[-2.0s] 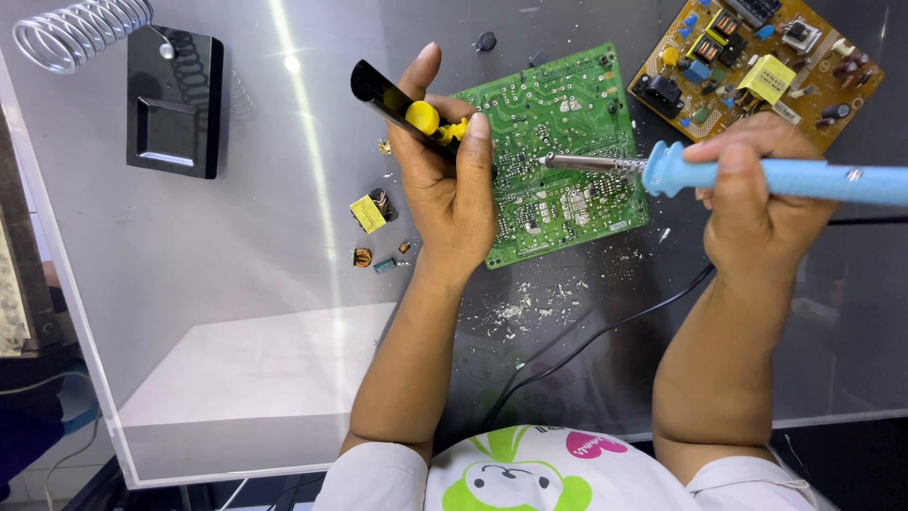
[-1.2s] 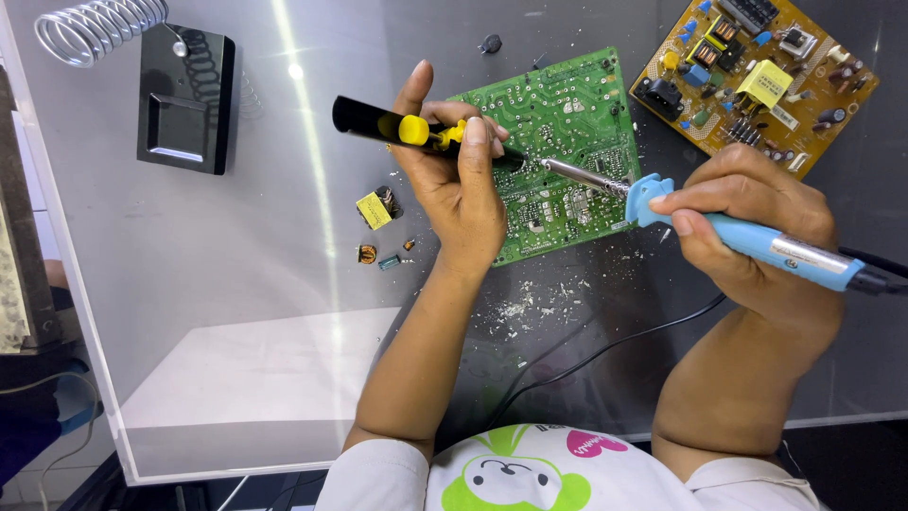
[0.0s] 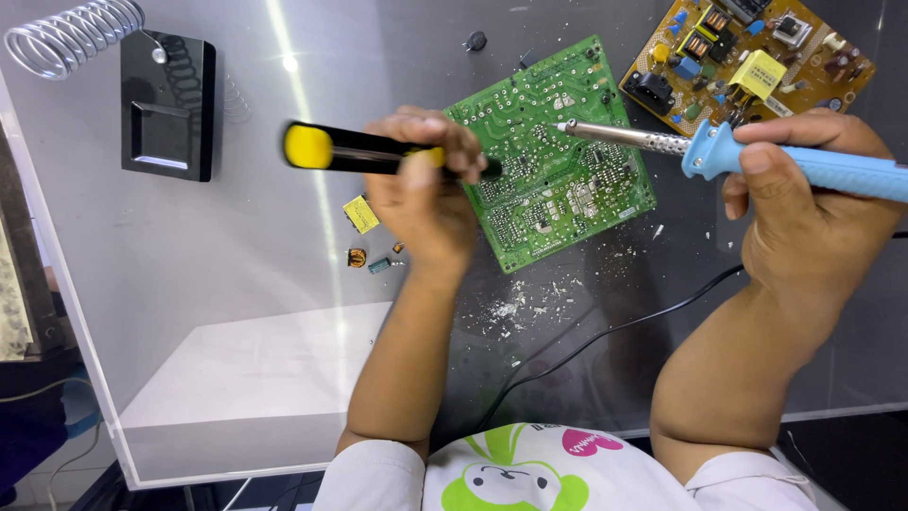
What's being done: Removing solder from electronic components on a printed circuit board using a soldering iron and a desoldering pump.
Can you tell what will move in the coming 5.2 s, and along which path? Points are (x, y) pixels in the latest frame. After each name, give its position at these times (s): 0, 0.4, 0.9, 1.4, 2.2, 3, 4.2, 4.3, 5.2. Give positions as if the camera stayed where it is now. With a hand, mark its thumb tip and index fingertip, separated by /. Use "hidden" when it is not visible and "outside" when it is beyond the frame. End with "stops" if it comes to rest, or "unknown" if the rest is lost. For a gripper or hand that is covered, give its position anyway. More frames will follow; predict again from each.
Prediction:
black and yellow desoldering pump: (400, 156) (334, 183) (346, 166) (381, 113) (356, 125) (360, 127) (380, 128) (382, 129) (323, 194)
blue soldering iron: (745, 156) (732, 161) (725, 163) (707, 162) (676, 164) (673, 165) (672, 166) (669, 168) (685, 165)
green circuit board: (548, 155) (543, 155) (543, 155) (538, 160) (532, 168) stops
left hand: (435, 145)/(431, 137) (232, 181)/(369, 212) (306, 147)/(334, 100) (420, 104)/(394, 71) (388, 102)/(350, 58) (392, 102)/(354, 58) (412, 105)/(375, 61) (413, 106)/(376, 60) (204, 239)/(371, 225)
right hand: (753, 139)/(750, 135) (740, 133)/(736, 140) (729, 132)/(718, 143) (685, 134)/(677, 143) (661, 134)/(647, 144) (658, 137)/(644, 145) (646, 137)/(643, 143) (641, 141)/(638, 151) (671, 132)/(663, 144)

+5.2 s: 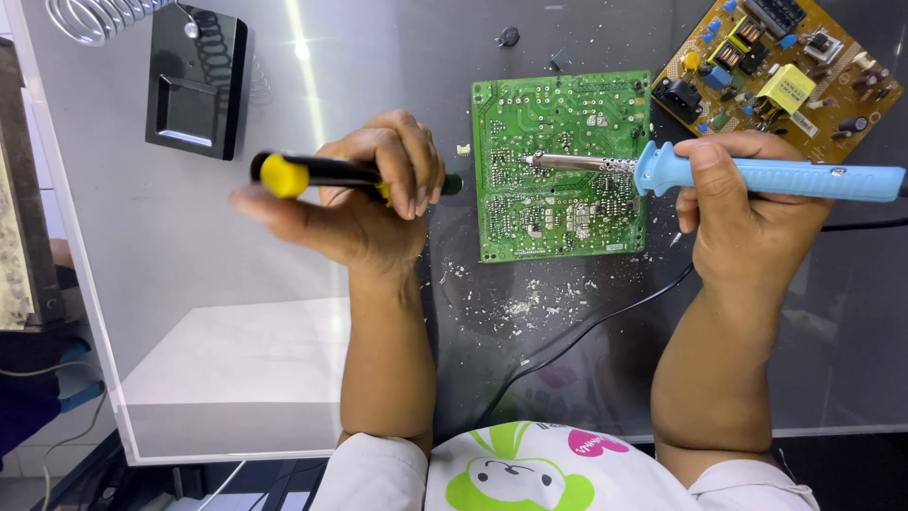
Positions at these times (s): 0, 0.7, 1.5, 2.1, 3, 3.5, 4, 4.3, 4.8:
black and yellow desoldering pump: (362, 176) (363, 147) (394, 135) (461, 139) (331, 151) (365, 102) (356, 93) (354, 114) (270, 112)
blue soldering iron: (714, 172) (706, 175) (699, 182) (735, 157) (725, 180) (723, 179) (717, 177) (723, 173) (736, 164)
left hand: (245, 212)/(403, 211) (319, 128)/(362, 90) (424, 119)/(393, 79) (506, 129)/(480, 79) (296, 132)/(298, 81) (400, 98)/(340, 55) (352, 87)/(292, 50) (301, 96)/(309, 81) (295, 107)/(238, 83)
right hand: (702, 139)/(692, 150) (692, 144)/(680, 154) (673, 161)/(672, 165) (746, 132)/(739, 136) (720, 154)/(710, 153) (717, 153)/(708, 151) (711, 151)/(698, 152) (723, 148)/(713, 147) (750, 156)/(744, 147)

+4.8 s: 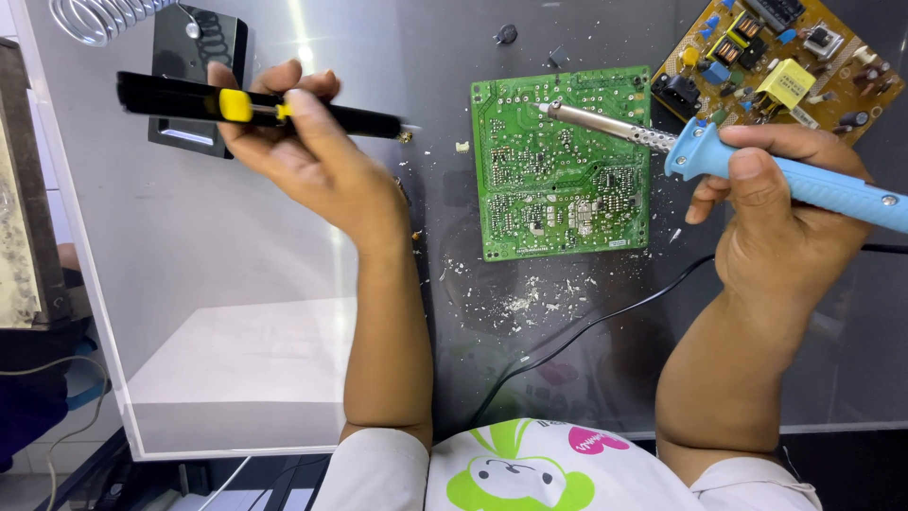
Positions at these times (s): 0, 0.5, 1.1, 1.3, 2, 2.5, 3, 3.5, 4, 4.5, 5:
black and yellow desoldering pump: (270, 111) (316, 91) (414, 122) (362, 150) (417, 140) (327, 129) (379, 126) (369, 125) (384, 126) (403, 130) (408, 129)
blue soldering iron: (733, 159) (734, 161) (648, 185) (663, 191) (668, 184) (807, 148) (736, 143) (729, 154) (717, 158) stops
green circuit board: (562, 163) (562, 163) (578, 173) (580, 171) (571, 154) (568, 144) stops
left hand: (294, 106)/(238, 82) (359, 90)/(298, 45) (443, 123)/(396, 78) (395, 142)/(333, 105) (449, 136)/(398, 94) (319, 112)/(277, 77) (317, 95)/(340, 68) (327, 108)/(323, 74) (401, 119)/(341, 79) (427, 122)/(366, 79) (432, 124)/(371, 80)
right hand: (746, 151)/(741, 142) (750, 152)/(741, 140) (623, 225)/(642, 195) (634, 231)/(652, 204) (648, 221)/(666, 189) (885, 195)/(833, 124) (833, 125)/(750, 135) (806, 140)/(732, 147) (782, 142)/(713, 153) (776, 146)/(710, 157) (768, 147)/(706, 154)

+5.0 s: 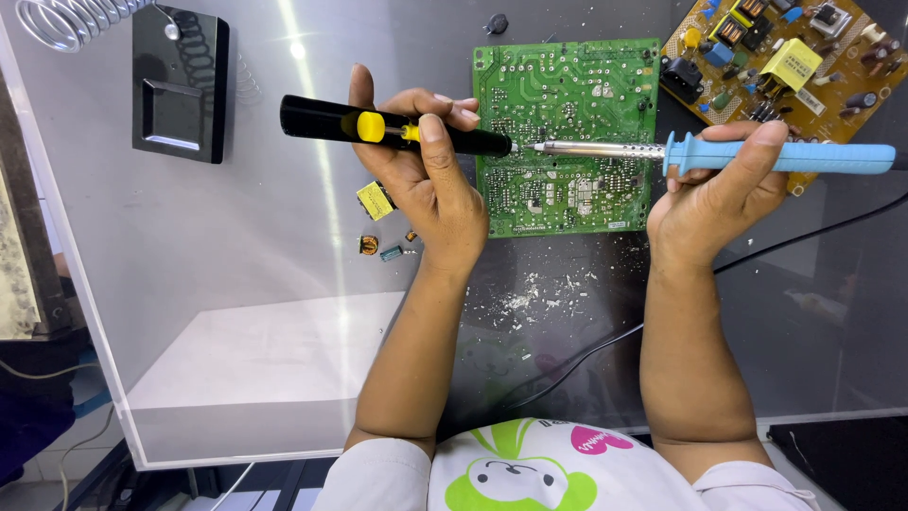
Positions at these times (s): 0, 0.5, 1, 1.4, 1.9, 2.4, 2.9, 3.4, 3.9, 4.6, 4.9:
black and yellow desoldering pump: (399, 131) (401, 131) (407, 133) (415, 134) (479, 154) (336, 191) (327, 162) (400, 138) (418, 140) stops
blue soldering iron: (715, 153) (711, 155) (714, 162) (712, 171) (762, 152) (726, 174) (721, 177) (715, 192) (715, 195) (719, 184) (727, 168)
left hand: (424, 124)/(359, 80) (428, 125)/(362, 79) (437, 128)/(368, 80) (445, 129)/(378, 80) (516, 149)/(479, 94) (228, 209)/(371, 221) (277, 155)/(301, 112) (442, 132)/(398, 89) (457, 134)/(419, 89) (453, 129)/(391, 77) (452, 128)/(392, 78)
right hand: (774, 136)/(709, 146) (760, 134)/(706, 148) (747, 137)/(705, 150) (737, 143)/(703, 156) (844, 137)/(774, 148) (761, 144)/(708, 157) (765, 155)/(714, 165) (744, 175)/(710, 174) (746, 178)/(711, 179) (747, 154)/(705, 165) (757, 140)/(709, 151)

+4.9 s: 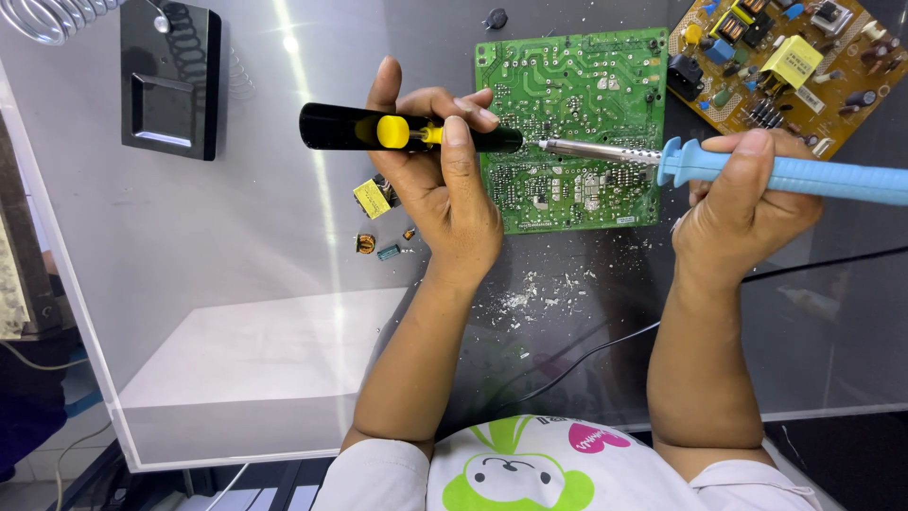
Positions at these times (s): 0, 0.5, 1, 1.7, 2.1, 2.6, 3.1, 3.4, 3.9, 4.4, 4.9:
black and yellow desoldering pump: (414, 133) (453, 141) (353, 178) (329, 149) (385, 132) (393, 136) (396, 127) (392, 127) (395, 130) (408, 138) (430, 143)
blue soldering iron: (726, 166) (750, 155) (744, 160) (740, 159) (721, 158) (722, 158) (718, 158) (721, 154) (718, 155) (721, 154) (720, 141)
left hand: (450, 125)/(389, 74) (491, 137)/(438, 82) (221, 254)/(389, 206) (267, 144)/(303, 105) (401, 118)/(383, 84) (432, 121)/(401, 87) (437, 117)/(398, 73) (426, 111)/(367, 61) (433, 116)/(373, 62) (443, 123)/(381, 71) (463, 128)/(409, 73)
right hand: (757, 138)/(709, 149) (806, 131)/(752, 145) (789, 131)/(732, 148) (789, 128)/(728, 152) (756, 127)/(702, 148) (776, 130)/(714, 150) (755, 131)/(707, 149) (767, 128)/(709, 147) (763, 127)/(708, 148) (752, 123)/(700, 142) (766, 108)/(712, 130)

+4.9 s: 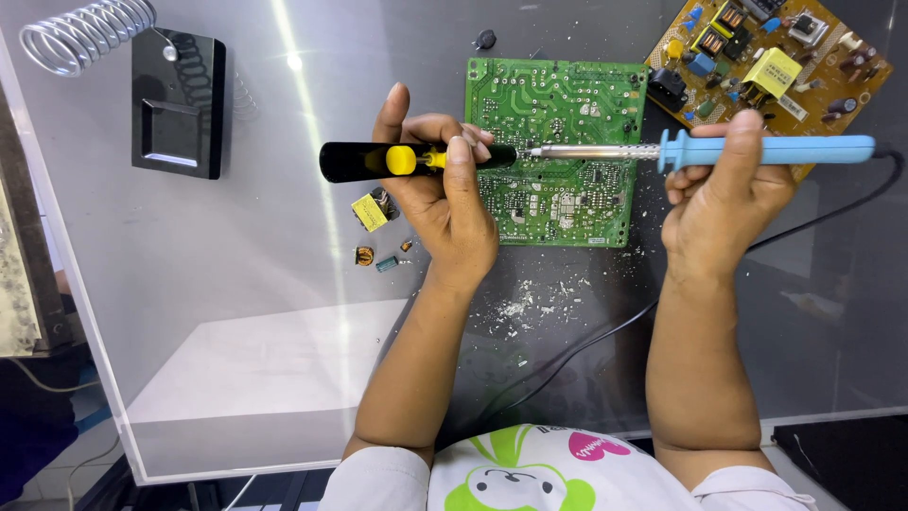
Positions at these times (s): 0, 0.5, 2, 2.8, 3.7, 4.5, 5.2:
black and yellow desoldering pump: (421, 159) (387, 159) (400, 149) (402, 145) (411, 150) (430, 154) (430, 155)
blue soldering iron: (704, 150) (729, 157) (736, 163) (715, 164) (722, 166) (715, 169) (708, 170)
left hand: (453, 145)/(400, 95) (385, 159)/(413, 130) (434, 144)/(400, 103) (434, 131)/(377, 81) (446, 137)/(390, 88) (462, 140)/(407, 92) (465, 142)/(409, 92)
right hand: (746, 118)/(696, 140) (777, 128)/(716, 148) (789, 134)/(728, 157) (761, 138)/(703, 159) (775, 137)/(716, 156) (740, 134)/(694, 154) (720, 133)/(686, 150)

